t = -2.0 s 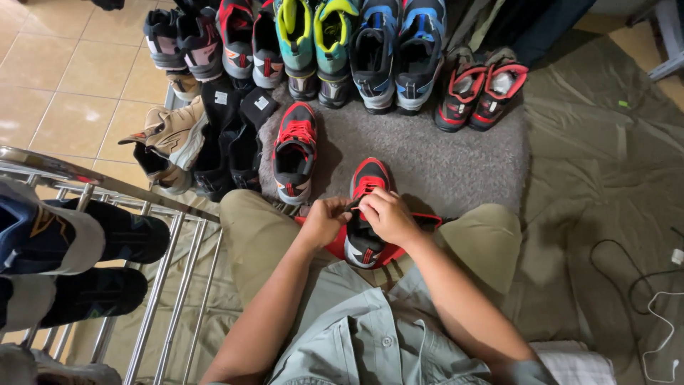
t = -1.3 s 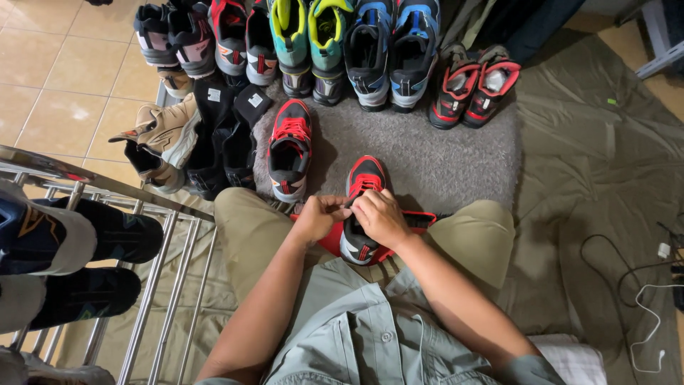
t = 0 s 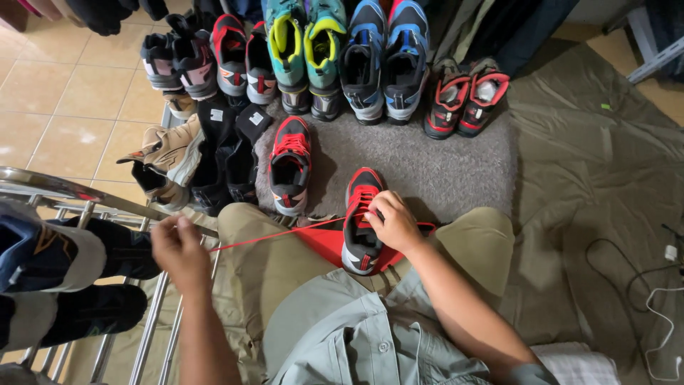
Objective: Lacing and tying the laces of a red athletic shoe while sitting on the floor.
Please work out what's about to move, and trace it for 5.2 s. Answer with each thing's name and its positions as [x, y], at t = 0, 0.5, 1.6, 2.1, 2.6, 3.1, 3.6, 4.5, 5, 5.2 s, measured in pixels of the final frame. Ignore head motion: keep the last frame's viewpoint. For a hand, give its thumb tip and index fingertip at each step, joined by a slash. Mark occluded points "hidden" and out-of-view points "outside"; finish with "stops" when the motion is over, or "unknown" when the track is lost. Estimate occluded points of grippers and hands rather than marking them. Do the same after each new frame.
left hand: [182, 217]/[182, 217] [353, 236]/[351, 198] [352, 223]/[346, 212] [355, 223]/[347, 211] [356, 221]/[350, 209] [354, 220]/[351, 207] [366, 216]/[363, 199] [361, 182]/[363, 184] [360, 182]/[359, 178] [361, 194]/[355, 203]
right hand: [365, 215]/[369, 211] [366, 227]/[366, 219] [370, 218]/[375, 206] [368, 222]/[381, 215] [378, 237]/[378, 211] [382, 238]/[380, 216] [386, 205]/[377, 185] [369, 165]/[380, 160] [361, 208]/[362, 189] [370, 194]/[370, 178]

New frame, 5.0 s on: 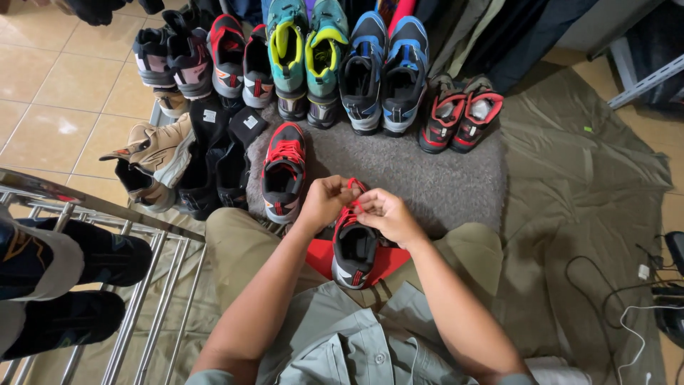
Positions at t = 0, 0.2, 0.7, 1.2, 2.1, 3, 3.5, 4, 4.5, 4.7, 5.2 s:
left hand: [356, 193]/[355, 189] [357, 205]/[351, 214] [340, 189]/[338, 198] [317, 220]/[316, 201] [335, 226]/[347, 219] [336, 221]/[333, 224] [358, 247]/[363, 215] [353, 224]/[355, 218] stops
right hand: [357, 219]/[358, 200] [366, 205]/[367, 190] [398, 190]/[392, 190] [417, 223]/[415, 199] [379, 231]/[371, 219] [381, 225]/[380, 220] [371, 248]/[373, 227] [372, 243]/[369, 228] [437, 236]/[435, 235] [398, 227]/[392, 221] [358, 250]/[344, 252]

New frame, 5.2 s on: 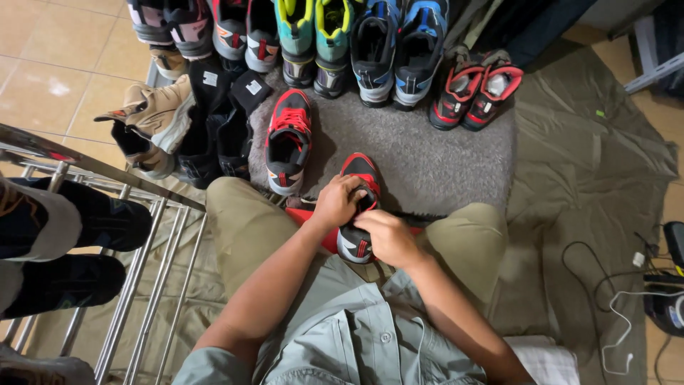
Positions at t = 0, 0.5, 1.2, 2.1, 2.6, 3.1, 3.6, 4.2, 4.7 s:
left hand: [363, 193]/[365, 188] [362, 194]/[362, 189] [361, 191]/[363, 185] [368, 194]/[366, 189] [369, 195]/[369, 188] [354, 195]/[355, 200] [353, 208]/[357, 205] [352, 207]/[343, 197] [354, 213]/[349, 190]
right hand: [368, 223]/[354, 224] [370, 208]/[373, 201] [371, 201]/[372, 202] [376, 206]/[376, 192] [369, 207]/[376, 188] [372, 197]/[384, 193] stops

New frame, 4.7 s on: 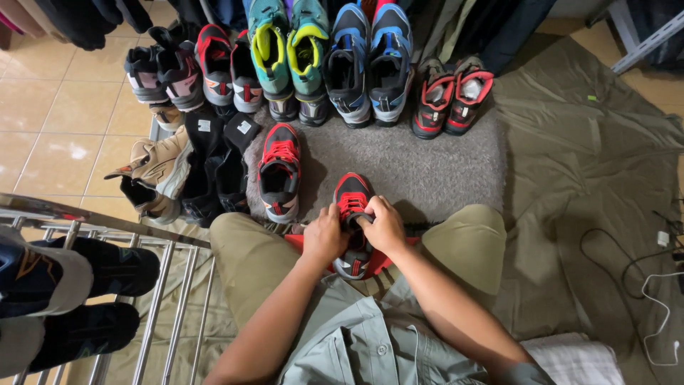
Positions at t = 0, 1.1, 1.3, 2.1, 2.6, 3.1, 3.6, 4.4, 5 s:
red and black athletic shoe: [353, 226] [353, 227] [354, 227] [354, 226] [352, 226] [353, 228] [352, 228] [338, 216] [320, 208]
left hand: [343, 237]/[335, 215] [338, 237]/[337, 215] [338, 222]/[338, 211] [362, 238]/[365, 233] [349, 237]/[340, 215] [337, 217]/[340, 212] [339, 216]/[340, 210] [345, 224]/[335, 207] [308, 199]/[313, 199]
right hand: [359, 220]/[369, 213] [358, 222]/[367, 213] [358, 222]/[367, 213] [358, 220]/[366, 212] [358, 222]/[366, 213] [360, 223]/[365, 215] [364, 224]/[362, 214] [364, 227]/[370, 228] [350, 262]/[369, 211]

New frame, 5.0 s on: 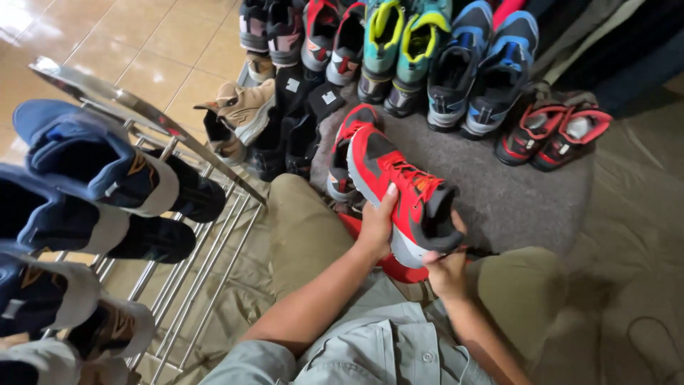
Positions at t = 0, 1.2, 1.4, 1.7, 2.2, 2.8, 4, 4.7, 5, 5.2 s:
red and black athletic shoe: [401, 195] [414, 203] [449, 240] [454, 252] [490, 277] [497, 283] [499, 281] [499, 282] [496, 277] [489, 275]
left hand: [394, 182]/[391, 183] [409, 184]/[385, 168] [459, 224]/[443, 193] [458, 239]/[453, 204] [535, 244]/[514, 199] [533, 253]/[523, 221] [503, 278]/[505, 204] [501, 300]/[506, 231] [498, 294]/[501, 229] [498, 294]/[496, 230]
right hand: [420, 258]/[448, 214] [435, 300]/[451, 243] [521, 274]/[501, 197] [476, 224]/[498, 191] [572, 271]/[546, 204] [550, 246]/[531, 219] [586, 277]/[531, 228] [508, 259]/[545, 220] [506, 263]/[537, 207] [486, 261]/[534, 208]

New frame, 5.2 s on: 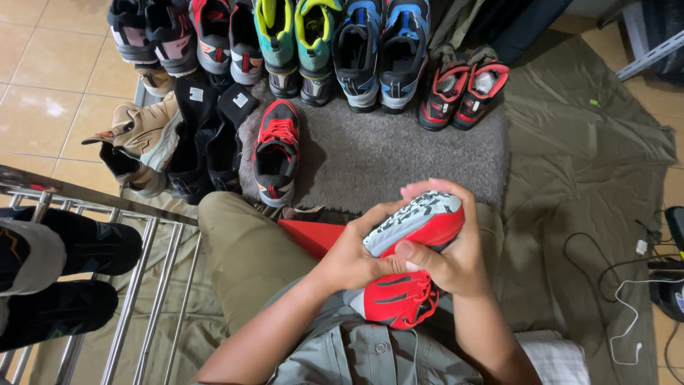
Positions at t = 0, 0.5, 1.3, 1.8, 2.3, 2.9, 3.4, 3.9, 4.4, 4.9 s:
red and black athletic shoe: [408, 258] [400, 261] [386, 253] [382, 251] [384, 246] stops
left hand: [419, 275]/[410, 211] [375, 220]/[404, 211] [361, 205]/[395, 199] [355, 195]/[394, 204] [353, 224]/[350, 200] [353, 228]/[347, 215] [356, 233]/[344, 216] [348, 227]/[345, 220] stops
right hand: [400, 246]/[436, 183] [393, 249]/[427, 187] [368, 243]/[423, 177] [363, 239]/[416, 178] [363, 234]/[409, 172] [359, 233]/[405, 171] [361, 232]/[408, 169] [357, 233]/[406, 171] stops

